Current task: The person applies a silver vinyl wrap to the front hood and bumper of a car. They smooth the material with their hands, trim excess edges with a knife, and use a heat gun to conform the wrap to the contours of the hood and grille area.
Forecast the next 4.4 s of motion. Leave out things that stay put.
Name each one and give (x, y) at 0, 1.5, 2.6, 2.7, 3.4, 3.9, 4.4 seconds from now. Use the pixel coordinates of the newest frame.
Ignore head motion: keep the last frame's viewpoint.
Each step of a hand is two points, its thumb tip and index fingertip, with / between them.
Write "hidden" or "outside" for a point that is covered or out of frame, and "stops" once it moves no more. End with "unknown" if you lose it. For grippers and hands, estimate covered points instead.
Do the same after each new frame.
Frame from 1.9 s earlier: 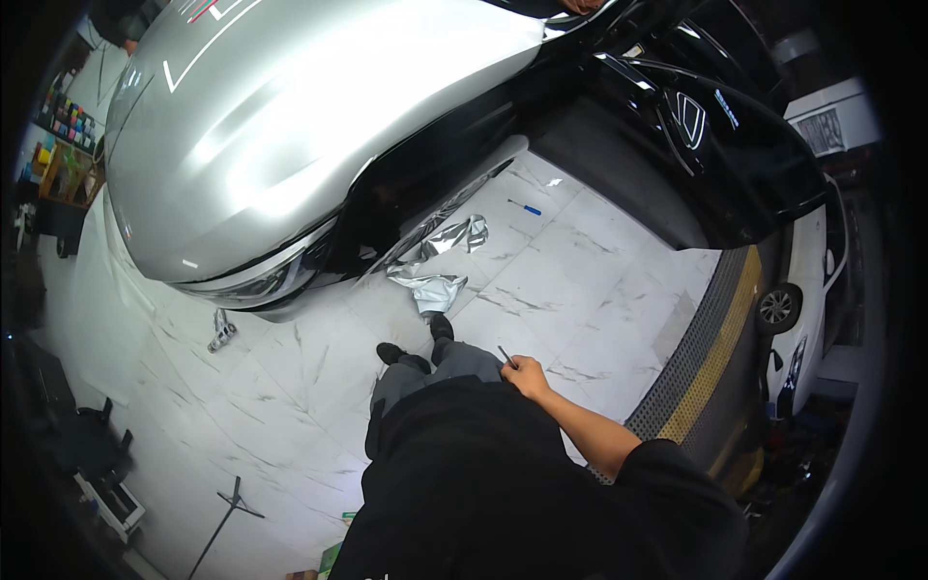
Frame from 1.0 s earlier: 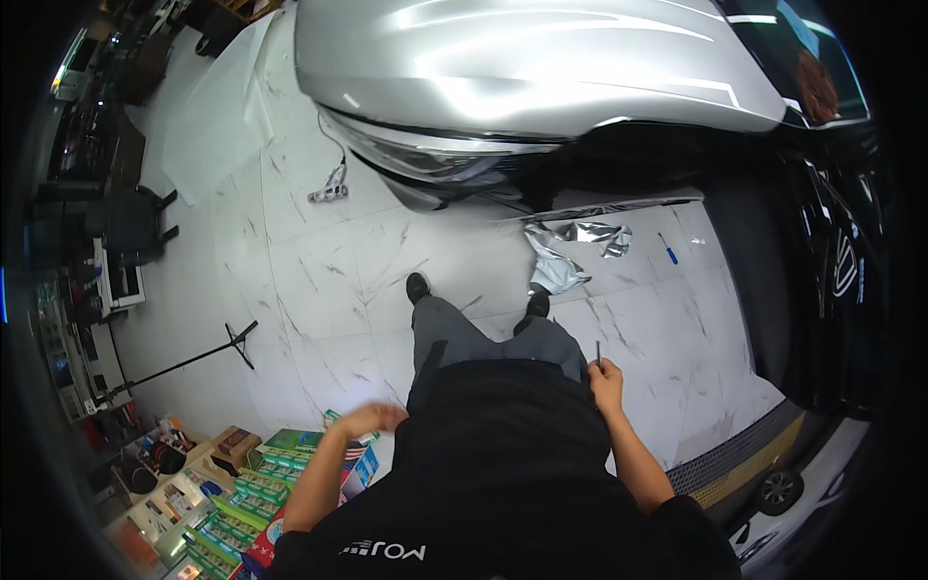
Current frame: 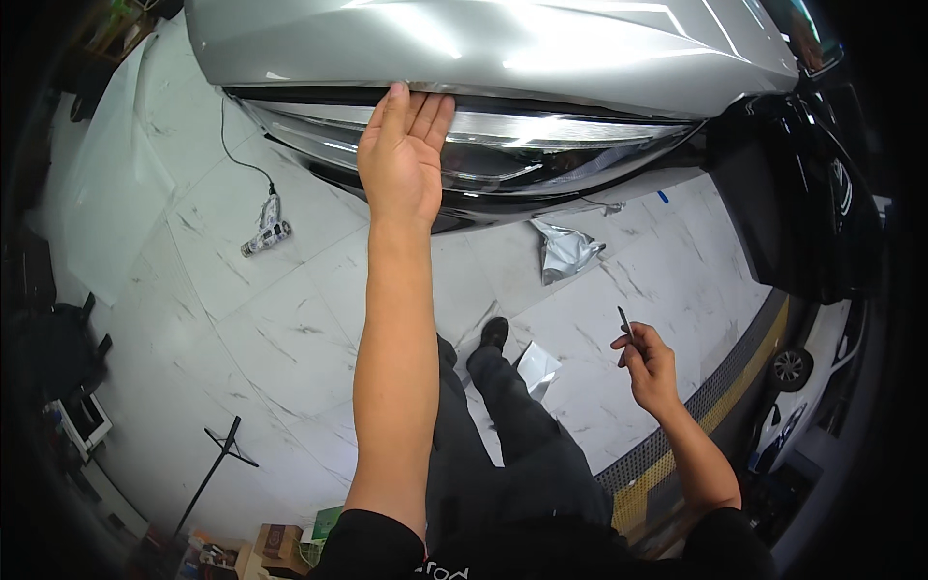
thin silver vinyl strip: (420, 88) (463, 92) (458, 92) (459, 92) (459, 89) (461, 92) (475, 91)
left hand: (404, 85)/(422, 79) (448, 96)/(455, 101) (449, 94)/(455, 97) (448, 94)/(455, 97) (445, 94)/(454, 97) (441, 96)/(450, 103) (466, 96)/(475, 99)
right hand: (629, 348)/(625, 331) (537, 113)/(521, 88) (533, 118)/(519, 91) (533, 119)/(518, 90) (536, 115)/(522, 89) (564, 112)/(543, 90) (574, 116)/(555, 92)

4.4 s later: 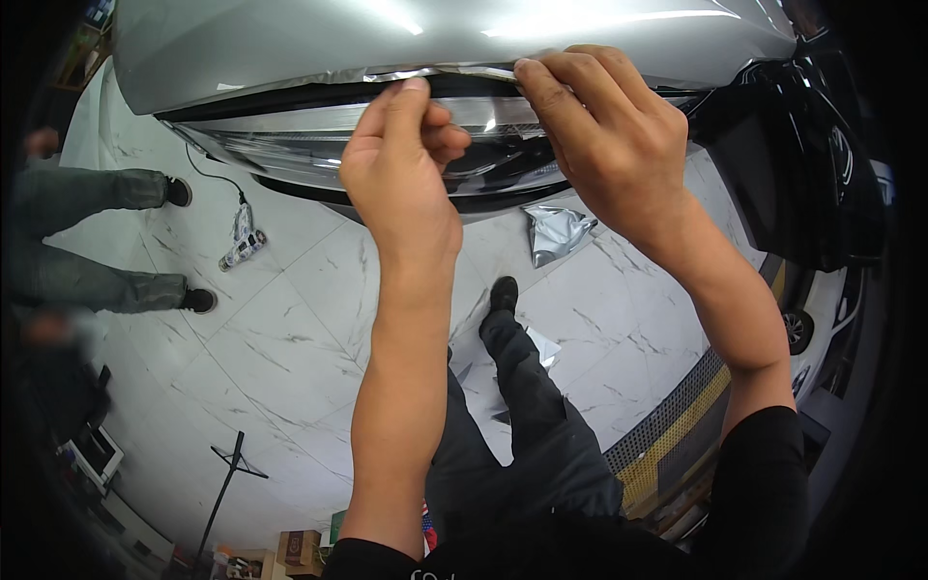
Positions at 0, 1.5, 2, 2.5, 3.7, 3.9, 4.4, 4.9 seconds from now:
thin silver vinyl strip: (423, 72) (451, 83) (451, 89) (454, 94) (471, 101) (475, 101) (514, 68) (599, 71)
left hand: (409, 81)/(424, 82) (432, 86)/(437, 98) (416, 95)/(429, 99) (407, 95)/(415, 98) (378, 113)/(395, 111) (376, 115)/(394, 115) (448, 112)/(444, 93) (594, 77)/(592, 76)
right hand: (556, 93)/(528, 64) (595, 95)/(578, 65) (607, 95)/(595, 65) (624, 95)/(616, 67) (659, 98)/(657, 77) (664, 97)/(662, 78) (671, 97)/(673, 78) (674, 104)/(678, 80)

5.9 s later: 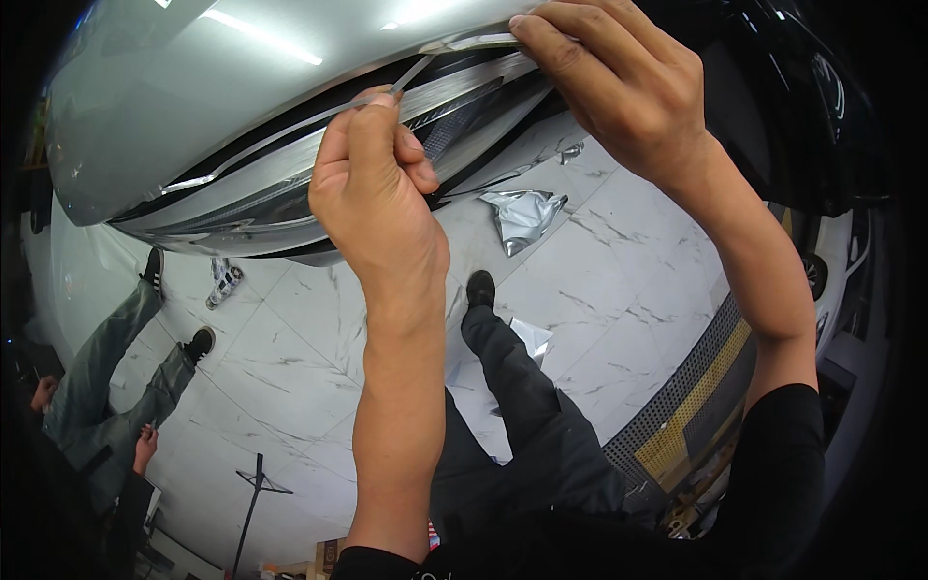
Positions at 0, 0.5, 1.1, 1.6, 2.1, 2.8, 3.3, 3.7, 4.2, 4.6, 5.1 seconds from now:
thin silver vinyl strip: (397, 87) (405, 92) (409, 96) (416, 100) (426, 99) (439, 100) (456, 99) (467, 98) (478, 94) stops
left hand: (376, 97)/(393, 95) (370, 104)/(392, 109) (366, 114)/(387, 116) (367, 118)/(382, 111) (358, 127)/(379, 122) (348, 134)/(372, 121) (348, 142)/(371, 127) (345, 146)/(371, 131) stops
right hand: (521, 50)/(511, 22) (545, 45)/(537, 19) (566, 37)/(561, 12) (580, 27)/(579, 10) (598, 24)/(598, 8) (615, 20)/(618, 5) (631, 24)/(634, 8) (637, 21)/(642, 8) (647, 22)/(650, 9) (651, 21)/(656, 11) (661, 28)/(666, 18)

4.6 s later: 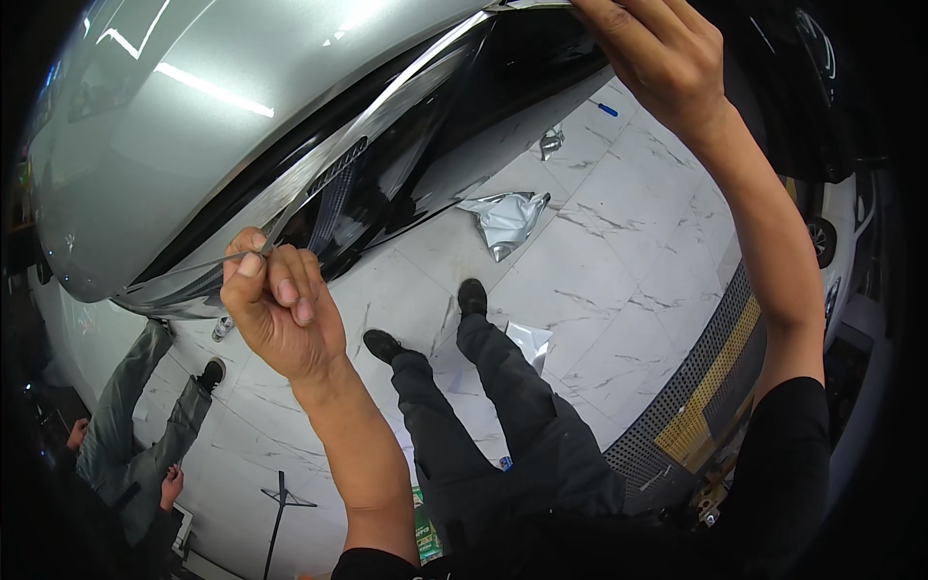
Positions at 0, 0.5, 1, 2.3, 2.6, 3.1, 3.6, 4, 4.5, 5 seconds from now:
slim metal utility knife: hidden hidden hidden (358, 383) (292, 404) (222, 335) (228, 355) (202, 399) (168, 410) (157, 314)
thin silver vinyl strip: (287, 220) (287, 228) (191, 363) (129, 357) (129, 357) (129, 357) (125, 342) (133, 327) (142, 353) (134, 334)
left hand: (238, 255)/(256, 232) (241, 254)/(260, 233) (270, 320)/(281, 309) (125, 316)/(139, 290) (137, 304)/(147, 279) (127, 303)/(148, 272) (138, 299)/(157, 265) (156, 285)/(172, 253) (134, 304)/(149, 254) (140, 281)/(160, 257)
right hand: (562, 6)/outside (579, 11)/outside (656, 52)/(645, 32) (370, 405)/(378, 394) (292, 410)/(291, 400) (231, 344)/(219, 335) (242, 379)/(236, 349) (187, 402)/(175, 347) (204, 468)/(163, 366) (192, 337)/(156, 314)

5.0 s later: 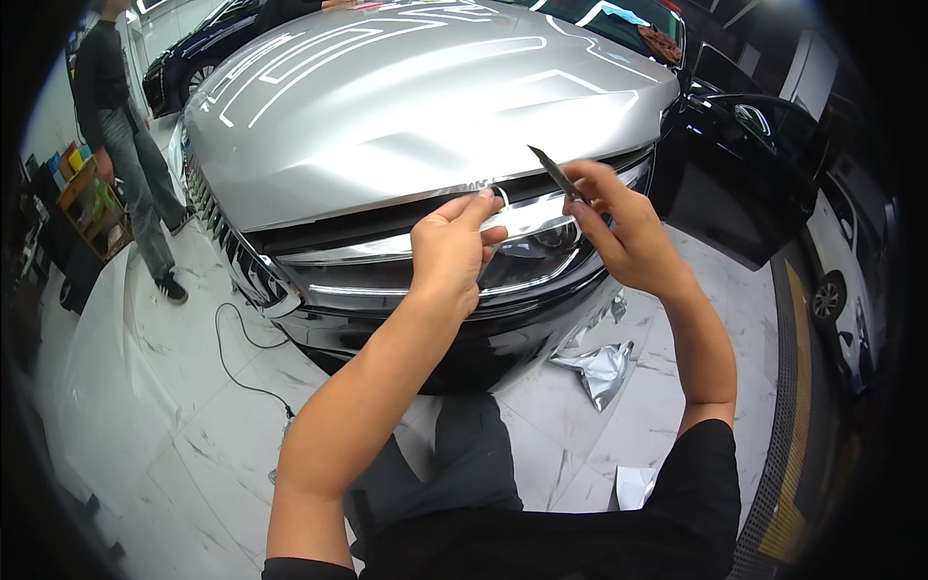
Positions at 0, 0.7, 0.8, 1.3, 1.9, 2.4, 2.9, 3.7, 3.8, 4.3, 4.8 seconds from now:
slim metal utility knife: (561, 180) (619, 208) (606, 156) (622, 142) (580, 144) (566, 152) (564, 154) (557, 156) (557, 155) (553, 156) (547, 157)
thin silver vinyl strip: (502, 196) (514, 198) (508, 201) (494, 209) (471, 277) (473, 277) (470, 285) stops
left hand: (489, 192)/(495, 198) (524, 207)/(532, 213) (526, 206)/(530, 208) (502, 217)/(511, 218) (506, 192)/(509, 192) (502, 191)/(506, 192) (501, 190)/(505, 189) (502, 190)/(505, 189) (502, 191)/(505, 191) (505, 194)/(506, 192) (509, 196)/(508, 195)
right hand: (579, 208)/(567, 175) (603, 179)/(581, 192) (615, 157)/(583, 169) (591, 170)/(567, 157) (546, 170)/(524, 159) (540, 172)/(516, 161) (535, 171)/(512, 161) (527, 174)/(502, 166) (526, 174)/(501, 166) (523, 178)/(497, 168) (515, 181)/(489, 170)

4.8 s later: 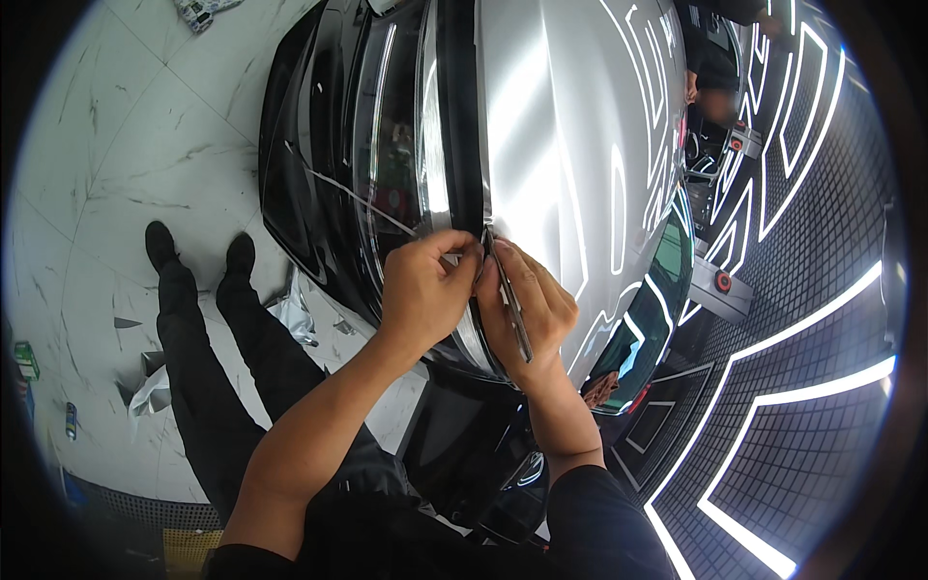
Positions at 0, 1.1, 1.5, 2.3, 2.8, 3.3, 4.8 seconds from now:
slim metal utility knife: (512, 302) (531, 319) (527, 296) (388, 153) (173, 142) hidden hidden
thin silver vinyl strip: (377, 212) (234, 188) hidden hidden hidden hidden hidden
left hand: (472, 250)/(472, 247) (177, 193)/(184, 192) (65, 324)/(59, 318) outside unknown
right hand: (490, 264)/(505, 242) (513, 274)/(533, 239) (510, 275)/(521, 252) (371, 161)/(395, 130) (144, 150)/(178, 134) unknown

